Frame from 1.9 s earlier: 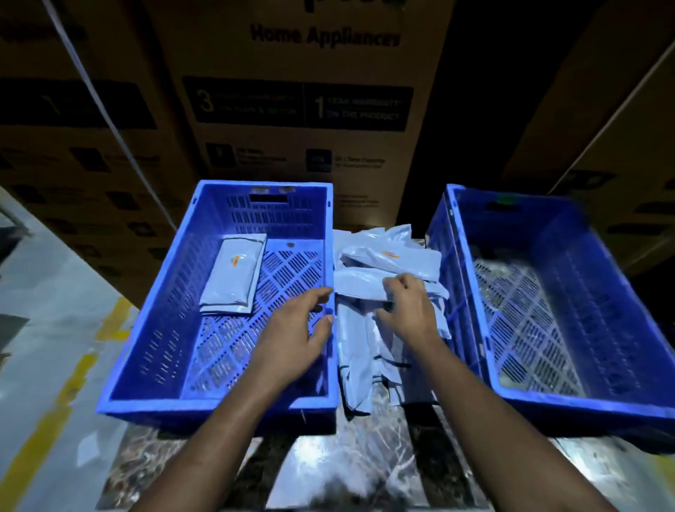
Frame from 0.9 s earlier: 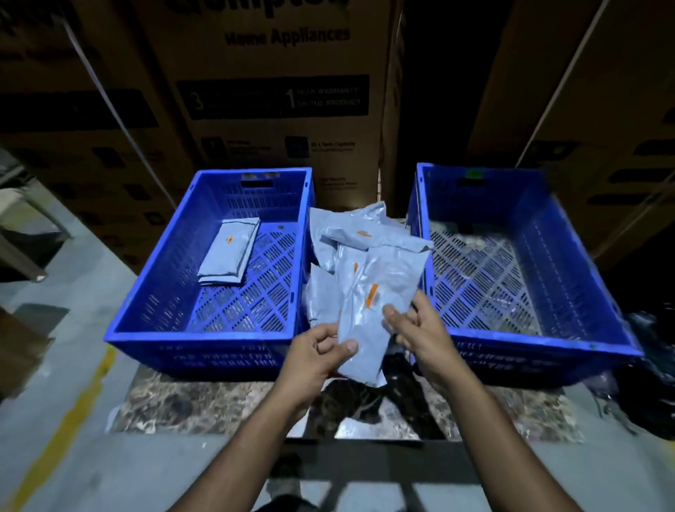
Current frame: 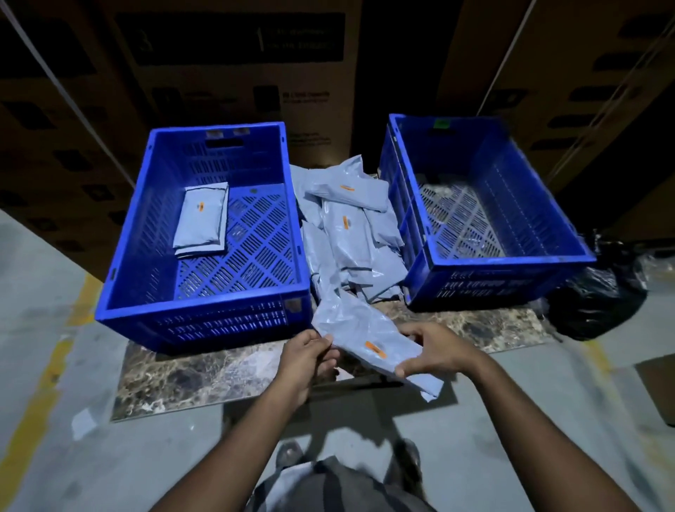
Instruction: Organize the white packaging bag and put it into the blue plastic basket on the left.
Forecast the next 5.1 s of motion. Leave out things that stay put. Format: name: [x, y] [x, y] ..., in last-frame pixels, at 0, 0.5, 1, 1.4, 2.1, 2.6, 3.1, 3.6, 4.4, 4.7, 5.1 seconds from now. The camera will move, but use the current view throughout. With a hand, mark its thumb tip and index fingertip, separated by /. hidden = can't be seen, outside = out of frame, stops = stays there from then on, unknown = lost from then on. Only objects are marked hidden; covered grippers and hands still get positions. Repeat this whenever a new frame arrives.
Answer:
white packaging bag with orange label: [374, 343] [362, 342] [366, 343] [362, 344] [358, 345] [362, 344] [355, 346] [363, 346] stops
left hand: [331, 338]/[330, 341] [329, 375]/[333, 380] [353, 355]/[353, 333] [358, 378]/[342, 334] [361, 376]/[336, 329] [371, 385]/[360, 336] [342, 368]/[316, 338] [351, 358]/[347, 327] [351, 361]/[346, 325] [345, 369]/[337, 332] [342, 356]/[332, 328]
right hand: [395, 373]/[388, 343] [398, 335]/[394, 314] [384, 341]/[384, 320] [383, 356]/[388, 322] [378, 337]/[374, 315] [379, 338]/[375, 314] [379, 335]/[375, 310] [379, 343]/[375, 326] [398, 353]/[412, 322] [411, 358]/[394, 326] [381, 343]/[379, 314]

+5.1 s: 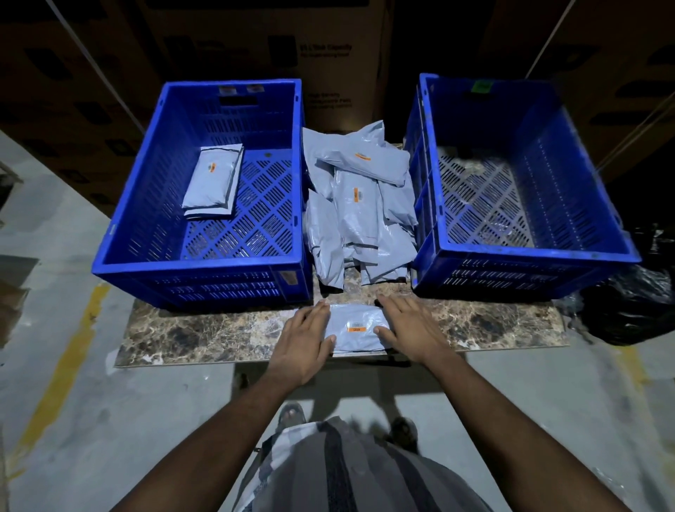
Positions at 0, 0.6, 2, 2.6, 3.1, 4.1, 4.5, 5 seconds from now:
white packaging bag with orange label: [354, 327] [377, 315] [384, 206] [239, 143] [199, 151] [198, 164] stops
left hand: [333, 333]/[327, 304] [343, 338]/[336, 324] [329, 253]/[324, 236] [223, 215]/[212, 206] [182, 186]/[177, 179] [188, 194]/[182, 182] [219, 167]/[217, 155] [287, 170]/[291, 160]
right hand: [377, 325]/[380, 295] [388, 330]/[389, 316] [438, 206]/[427, 194] [239, 166]/[247, 132] [212, 167]/[214, 154] [185, 190]/[204, 152] [215, 140]/[222, 113] [347, 199]/[357, 201]

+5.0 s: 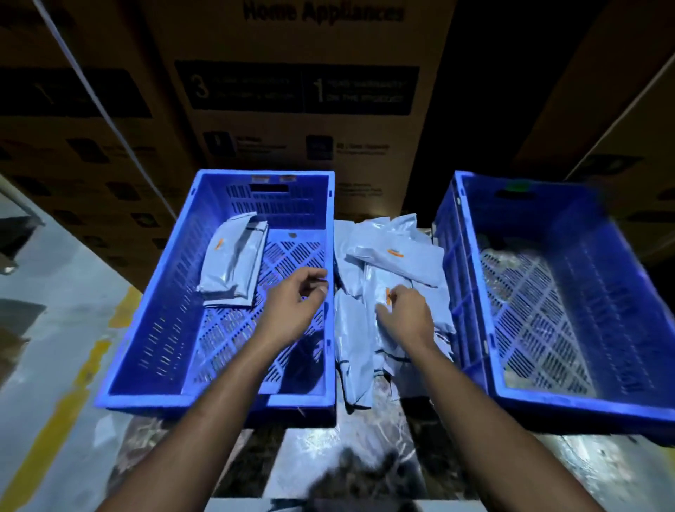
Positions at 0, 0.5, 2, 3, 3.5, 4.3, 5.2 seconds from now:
white packaging bag with orange label and black strip: [386, 299] [391, 278] [387, 463] [395, 451] [396, 454] [395, 457] [424, 434]
left hand: [323, 287]/[327, 276] [338, 292]/[341, 280] [305, 456]/[306, 454] [398, 473]/[390, 428] [394, 485]/[370, 429] [388, 470]/[347, 419] outside/[420, 487]
right hand: [380, 304]/[391, 306] [394, 292]/[391, 290] [467, 461]/[468, 451] [417, 469]/[421, 428] [421, 474]/[439, 429] [414, 474]/[438, 428] [444, 498]/[438, 471]

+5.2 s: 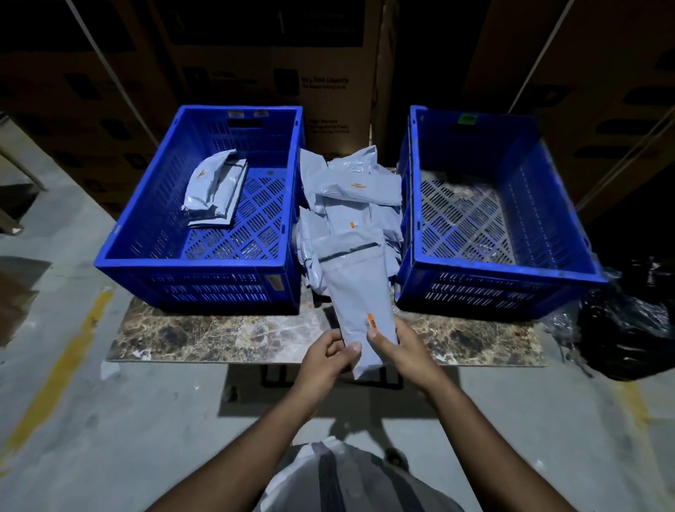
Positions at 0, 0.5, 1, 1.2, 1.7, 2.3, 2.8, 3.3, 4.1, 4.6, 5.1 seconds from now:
white packaging bag with orange label and black strip: [359, 296] [345, 237] [238, 166] [216, 157] [252, 190] [257, 189] [257, 195] stops
flat white packaging bag with orange label: [351, 220] [351, 220] [351, 220] [351, 220] [351, 220] [351, 220] [351, 220] [355, 238] [357, 297] [358, 335] [347, 330]
left hand: [360, 345]/[354, 335] [339, 277]/[336, 262] [202, 185]/[200, 187] [173, 178]/[168, 172] [187, 187]/[185, 177] [196, 193]/[198, 187] [261, 192]/[265, 186] [284, 207]/[290, 203] [342, 282]/[351, 276] [308, 328]/[303, 310] [308, 341]/[314, 331]
right hand: [366, 331]/[366, 319] [364, 258]/[370, 245] [235, 182]/[243, 149] [219, 170]/[231, 145] [260, 198]/[256, 190] [241, 201]/[244, 186] [311, 167]/[308, 160] [357, 257]/[354, 258] [379, 287]/[393, 272] [364, 345]/[366, 344] [368, 339]/[366, 330]

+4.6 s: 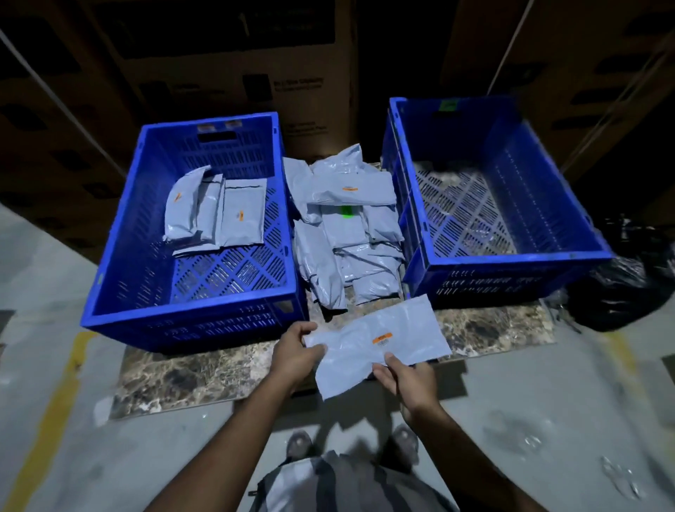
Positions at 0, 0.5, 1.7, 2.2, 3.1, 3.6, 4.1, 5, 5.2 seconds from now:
flat white packaging bag with orange label: [377, 344] [364, 342] [368, 346] [374, 345] [373, 346] [371, 347] [371, 346] [382, 346] [376, 318]
left hand: [327, 349]/[317, 330] [328, 362]/[333, 350] [356, 362]/[352, 330] [355, 359]/[344, 324] [356, 363]/[331, 322] [354, 388]/[356, 342] [321, 405]/[317, 358] [368, 350]/[367, 326] [366, 327]/[363, 312]
right hand: [387, 356]/[388, 353] [391, 349]/[386, 340] [378, 351]/[378, 321] [405, 344]/[420, 323] [393, 351]/[409, 316] [387, 377]/[378, 343] [417, 383]/[422, 347] [419, 324]/[410, 331] [430, 289]/[431, 265]

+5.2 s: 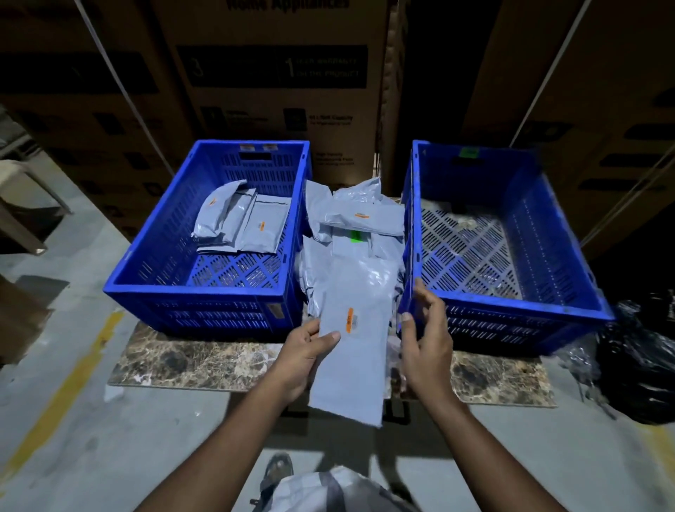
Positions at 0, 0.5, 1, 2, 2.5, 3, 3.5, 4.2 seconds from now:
flat white packaging bag with orange label: [354, 336] [329, 290] [243, 209] [263, 220] stops
white packaging bag with orange label: [362, 215] [362, 215] [362, 215] [362, 215] [362, 215] [363, 211] [338, 206] [331, 344]
left hand: [340, 340]/[343, 327] [310, 287]/[310, 280] [208, 218]/[203, 209] [192, 219]/[193, 202] [237, 203]/[239, 191] [282, 216]/[287, 205] [315, 230]/[304, 217] [288, 352]/[282, 334]
right hand: [405, 313]/[409, 291] [347, 285]/[344, 273] [244, 200]/[247, 178] [252, 222]/[261, 204] [288, 186]/[288, 174] [332, 220]/[354, 213] [345, 223]/[354, 219] [358, 351]/[397, 324]

